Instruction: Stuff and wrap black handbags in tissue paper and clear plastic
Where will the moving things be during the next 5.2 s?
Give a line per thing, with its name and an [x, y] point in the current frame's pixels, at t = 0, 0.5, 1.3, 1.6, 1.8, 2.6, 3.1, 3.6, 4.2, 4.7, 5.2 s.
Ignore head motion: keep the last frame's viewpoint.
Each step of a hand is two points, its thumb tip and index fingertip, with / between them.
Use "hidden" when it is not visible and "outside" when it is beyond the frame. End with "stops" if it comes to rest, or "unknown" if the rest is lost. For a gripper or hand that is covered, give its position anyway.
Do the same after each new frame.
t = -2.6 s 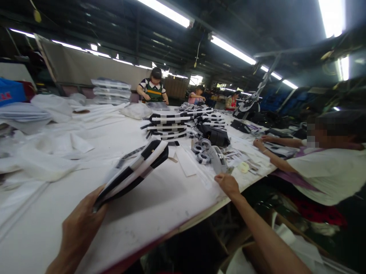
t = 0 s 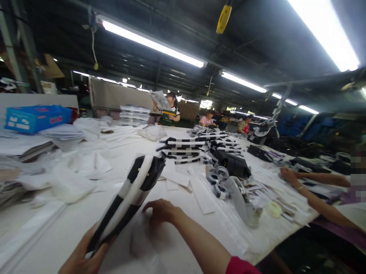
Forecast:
black handbag wrapped in tissue: [129, 198] [136, 196] [166, 221] [165, 222] [163, 222] [166, 224] [169, 229] [169, 226] stops
clear plastic strip: [144, 240] [162, 244] outside [167, 265] [167, 264] outside outside outside stops
left hand: [104, 236]/[100, 224] [108, 238]/[103, 223] [136, 247]/[150, 232] [139, 253]/[153, 236] [140, 255]/[153, 238] [142, 255]/[153, 238] [141, 255]/[153, 235] [141, 255]/[153, 239] [139, 253]/[154, 236] stops
right hand: [154, 224]/[144, 214] [168, 198]/[159, 189] [184, 243]/[174, 240] [169, 191]/[168, 195] [155, 192]/[162, 193] [154, 222]/[149, 222] [156, 246]/[147, 245] [172, 226]/[168, 227] [177, 229]/[181, 198] [181, 219]/[183, 196] [181, 223]/[183, 203]

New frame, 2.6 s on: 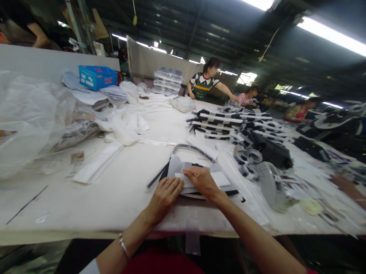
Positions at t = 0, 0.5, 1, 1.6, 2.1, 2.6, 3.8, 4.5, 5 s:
black handbag wrapped in tissue: [196, 178] [198, 182] [199, 180] [197, 180] [198, 179] [196, 179] [198, 181] [203, 181] [200, 179]
clear plastic strip: [192, 212] [190, 219] [191, 215] stops
right hand: [185, 174]/[181, 173] [188, 189]/[181, 186] [202, 181]/[198, 180] [203, 185]/[209, 164] [208, 179]/[211, 163] [207, 182]/[210, 169] [214, 183]/[217, 172] [195, 194]/[188, 192] [195, 197]/[192, 199]

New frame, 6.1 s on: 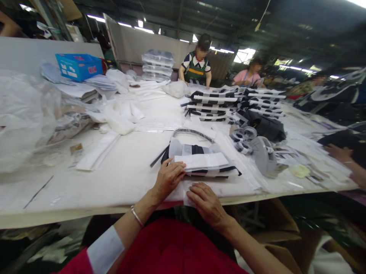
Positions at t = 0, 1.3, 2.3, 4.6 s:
clear plastic strip: [188, 192] [187, 163] [187, 156] [187, 160]
left hand: [185, 171]/[185, 173] [185, 172]/[186, 170] [190, 172]/[193, 164] [184, 172]/[191, 164]
right hand: [197, 200]/[187, 195] [189, 159]/[190, 163] [186, 159]/[187, 159] [285, 174]/[288, 180]

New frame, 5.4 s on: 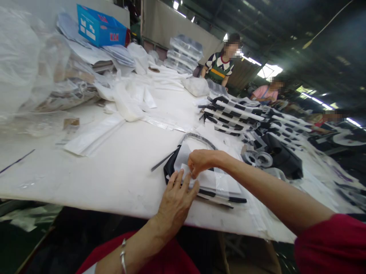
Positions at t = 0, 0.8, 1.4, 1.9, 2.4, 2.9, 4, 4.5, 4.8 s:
black handbag wrapped in tissue: [203, 178] [212, 183] [215, 177] [216, 189] [219, 215] [229, 211] [223, 202] [217, 202] [217, 202]
clear plastic strip: [190, 174] [194, 170] [193, 176] [195, 179] [196, 199] [205, 199] [212, 201] [210, 203] [210, 203]
left hand: [189, 191]/[199, 182] [186, 190]/[198, 182] [195, 164]/[194, 156] [197, 165]/[192, 160] [191, 174]/[190, 166] [189, 166]/[188, 158] [168, 169]/[170, 169] [102, 138]/[108, 136] [82, 124]/[75, 133]
right hand: [196, 178]/[196, 176] [199, 159]/[203, 157] [219, 186]/[220, 172] [218, 182]/[218, 171] [223, 198]/[220, 184] [226, 197]/[224, 183] [226, 202]/[223, 188] unknown

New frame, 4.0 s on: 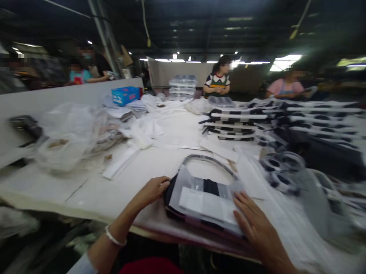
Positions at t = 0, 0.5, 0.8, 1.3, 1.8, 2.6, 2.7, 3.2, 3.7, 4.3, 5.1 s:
white hang tag with string: hidden hidden hidden [103, 153] [164, 180] [192, 185] [186, 180] [191, 160] [194, 172] [203, 169] [217, 186]
left hand: [170, 182]/[175, 183] [123, 164]/[128, 162] [113, 157]/[109, 164] [112, 152]/[107, 157] [173, 168]/[172, 167] [180, 146]/[197, 157] [181, 147]/[199, 155] [180, 150]/[196, 154] [192, 163]/[201, 160] [198, 169]/[197, 163] [202, 174]/[203, 184]

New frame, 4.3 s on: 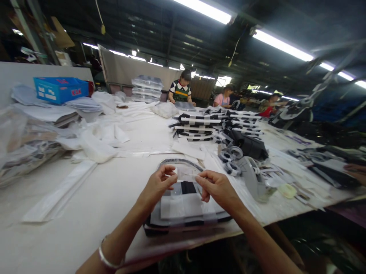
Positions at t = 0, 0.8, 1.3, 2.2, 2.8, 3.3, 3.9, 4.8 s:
white hang tag with string: [184, 174] [200, 187] [186, 181] [195, 173] [193, 177] [174, 179] [169, 172] [165, 169]
left hand: [180, 176]/[176, 169] [184, 180]/[185, 189] [189, 174]/[192, 164] [195, 183]/[197, 167] [154, 163]/[158, 165] [155, 178]/[161, 169] [154, 175]/[156, 178] [152, 171]/[151, 173]
right hand: [196, 177]/[196, 183] [204, 162]/[203, 172] [187, 165]/[187, 172] [199, 158]/[198, 168] [181, 156]/[182, 159] [165, 176]/[164, 179] [166, 174]/[161, 174] [171, 180]/[170, 177]

